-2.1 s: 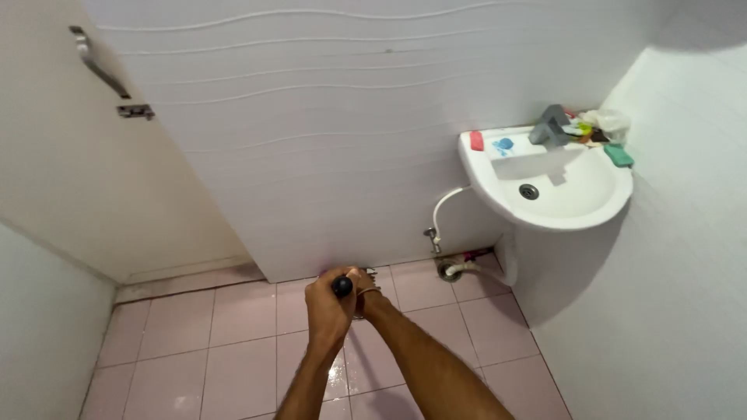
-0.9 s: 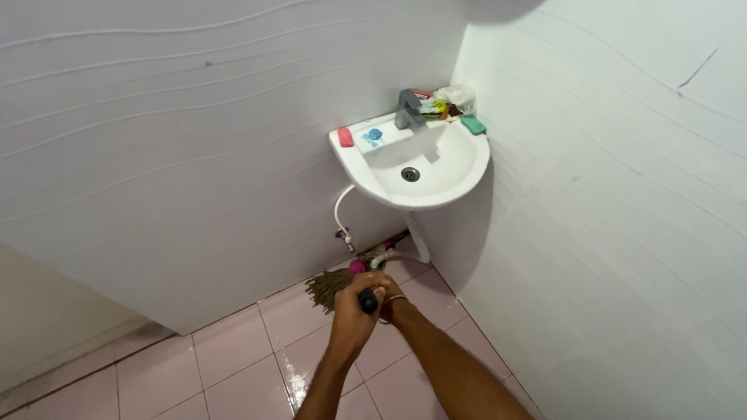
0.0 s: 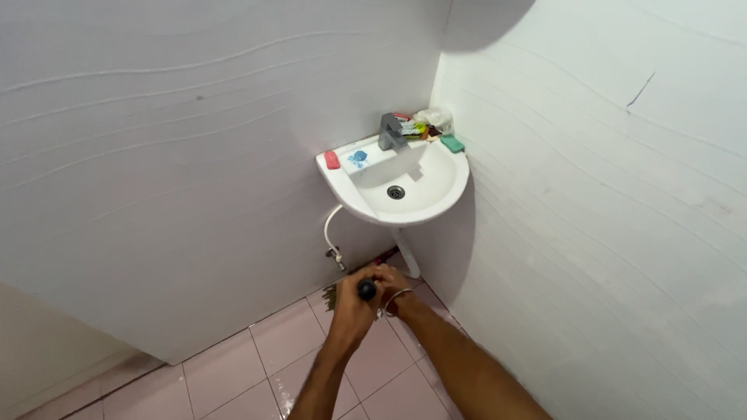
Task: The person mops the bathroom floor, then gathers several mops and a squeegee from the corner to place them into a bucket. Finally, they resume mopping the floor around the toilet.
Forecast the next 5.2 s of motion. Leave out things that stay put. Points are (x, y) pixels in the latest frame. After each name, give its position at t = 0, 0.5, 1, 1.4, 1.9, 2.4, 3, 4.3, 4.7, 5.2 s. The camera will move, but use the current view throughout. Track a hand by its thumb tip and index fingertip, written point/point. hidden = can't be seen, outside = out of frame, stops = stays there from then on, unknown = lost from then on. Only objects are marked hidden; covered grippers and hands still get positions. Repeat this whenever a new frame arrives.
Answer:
pink-handled string mop: (365, 287) (349, 289) (359, 294) (354, 295) (378, 303) (386, 311) (398, 342) (303, 364) (277, 380) (218, 398)
left hand: (381, 283)/(389, 281) (360, 286)/(359, 276) (361, 311)/(359, 285) (360, 306)/(358, 293) (424, 307)/(426, 294) (429, 319)/(422, 313) (449, 366)/(443, 365) (355, 374)/(352, 368) (334, 388)/(331, 381) (282, 404)/(280, 398)
right hand: (365, 286)/(371, 289) (347, 288)/(345, 285) (354, 276)/(350, 287) (356, 308)/(353, 296) (412, 307)/(422, 304) (435, 330)/(441, 325) (468, 384)/(472, 378) (370, 387)/(370, 377) (347, 400)/(348, 391) outside/(294, 412)

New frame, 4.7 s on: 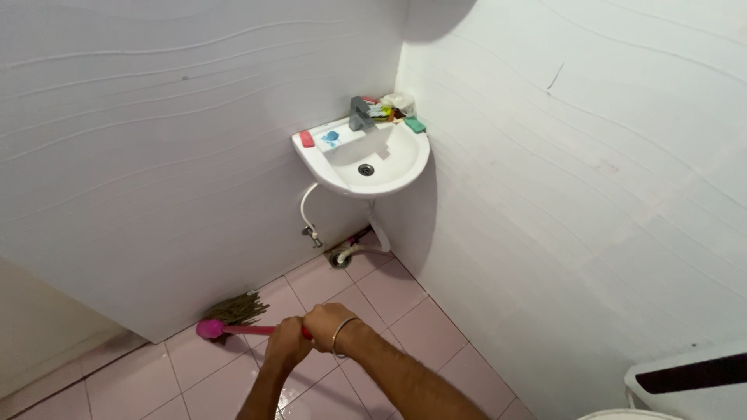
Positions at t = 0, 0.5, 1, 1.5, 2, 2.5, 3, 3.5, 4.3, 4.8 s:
pink-handled string mop: (254, 330) (200, 350) (163, 363) (157, 355) (168, 347) (171, 335) (149, 334) (120, 335) (64, 346) (61, 339)
left hand: (309, 337)/(306, 331) (261, 353)/(259, 350) (223, 359)/(224, 355) (216, 351)/(214, 340) (220, 344)/(220, 341) (230, 327)/(227, 329) (218, 333)/(213, 335) (190, 324)/(188, 324) (148, 335)/(142, 328) (144, 323)/(139, 317)
right hand: (319, 340)/(319, 334) (269, 363)/(272, 357) (229, 364)/(225, 363) (223, 355)/(218, 351) (226, 351)/(222, 344) (238, 328)/(236, 326) (221, 329)/(219, 326) (196, 325)/(192, 321) (145, 333)/(141, 331) (147, 319)/(141, 315)

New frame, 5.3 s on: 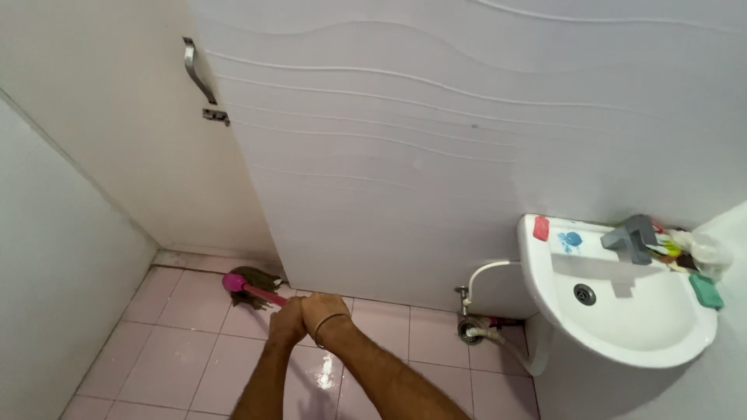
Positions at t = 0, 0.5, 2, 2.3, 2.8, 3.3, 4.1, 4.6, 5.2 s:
pink-handled string mop: (267, 295) (268, 289) (269, 298) (271, 303) (251, 287) (217, 274) (208, 254) (205, 240) (184, 223)
left hand: (311, 315)/(309, 305) (313, 305)/(308, 298) (308, 317)/(310, 310) (310, 323)/(309, 319) (291, 310)/(292, 303) (261, 296)/(259, 289) (247, 273)/(251, 263) (251, 256)/(249, 248) (234, 237)/(232, 232)
right hand: (315, 318)/(313, 316) (318, 314)/(315, 309) (327, 328)/(324, 324) (329, 339)/(326, 336) (309, 320)/(305, 315) (270, 303)/(267, 301) (256, 266)/(254, 265) (257, 251)/(253, 247) (234, 234)/(229, 229)

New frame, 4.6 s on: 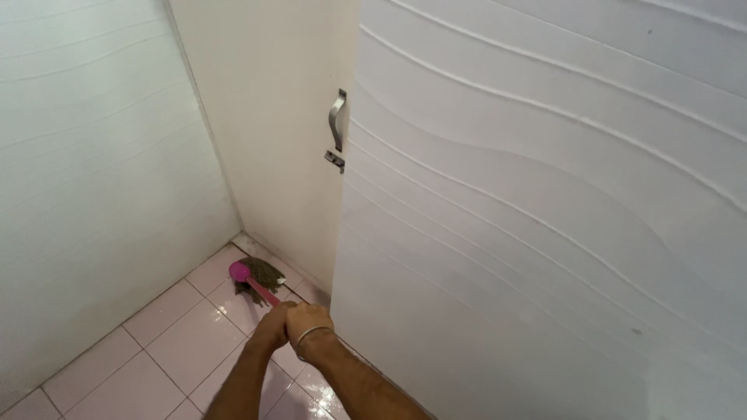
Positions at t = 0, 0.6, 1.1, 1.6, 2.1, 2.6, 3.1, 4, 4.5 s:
pink-handled string mop: (265, 294) (256, 268) (247, 244) (241, 222) (251, 204) (265, 185) (271, 175) (274, 172) (277, 178)
left hand: (297, 322)/(299, 312) (291, 295)/(292, 288) (281, 278)/(280, 267) (269, 255)/(270, 250) (283, 233)/(281, 226) (297, 214)/(292, 208) (300, 196)/(302, 191) (308, 197)/(306, 194) (313, 204)/(312, 202)
right hand: (302, 334)/(301, 327) (291, 306)/(289, 297) (280, 286)/(277, 281) (264, 259)/(262, 254) (280, 233)/(276, 222) (295, 210)/(292, 203) (303, 182)/(303, 182) (311, 178)/(310, 178) (320, 183)/(319, 184)

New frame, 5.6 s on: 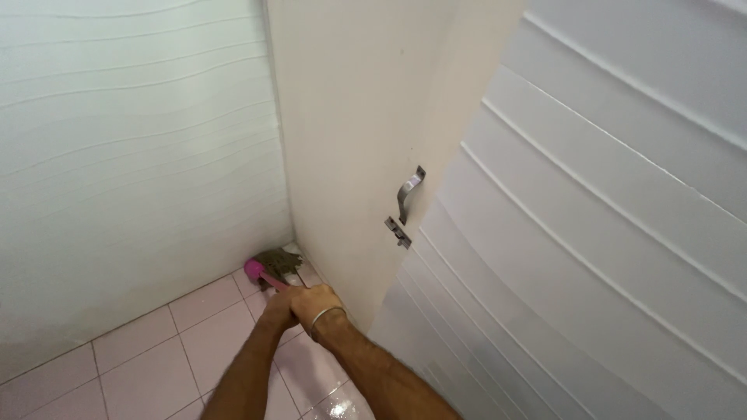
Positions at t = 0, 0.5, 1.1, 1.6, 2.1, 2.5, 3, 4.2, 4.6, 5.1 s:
pink-handled string mop: (275, 283) (256, 292) (232, 300) (211, 307) (176, 328) (147, 340) (116, 352) (40, 369) (38, 343) (31, 329)
left hand: (307, 309)/(307, 301) (294, 312)/(295, 305) (271, 320)/(274, 312) (252, 326)/(254, 319) (228, 342)/(229, 336) (201, 351)/(198, 344) (173, 365)/(170, 357) (116, 367)/(117, 364) (99, 342)/(92, 331) (87, 323)/(72, 313)
right hand: (309, 316)/(307, 315) (300, 316)/(299, 317) (283, 324)/(280, 325) (254, 331)/(254, 331) (233, 351)/(229, 351) (191, 364)/(190, 363) (162, 378)/(160, 377) (119, 373)/(118, 368) (96, 344)/(97, 339) (88, 322)/(93, 316)

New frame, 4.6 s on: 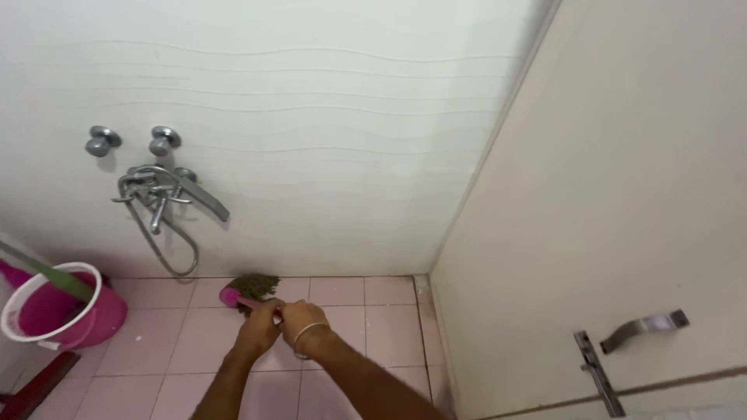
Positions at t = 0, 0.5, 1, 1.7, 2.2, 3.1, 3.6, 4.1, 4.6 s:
pink-handled string mop: (254, 304) (256, 292) (254, 272) (241, 245) (245, 238) (266, 218) (257, 207) (232, 216) (188, 228)
left hand: (285, 322)/(284, 309) (287, 305)/(281, 290) (282, 278)/(277, 263) (266, 242)/(269, 237) (277, 242)/(279, 237) (294, 238)/(293, 231) (291, 223)/(288, 217) (270, 233)/(271, 230) (221, 257)/(221, 255)
right hand: (289, 330)/(290, 324) (289, 306)/(292, 301) (285, 275)/(289, 271) (272, 240)/(277, 237) (284, 237)/(288, 234) (312, 238)/(312, 237) (305, 225)/(303, 224) (280, 228)/(279, 226) (238, 245)/(237, 243)

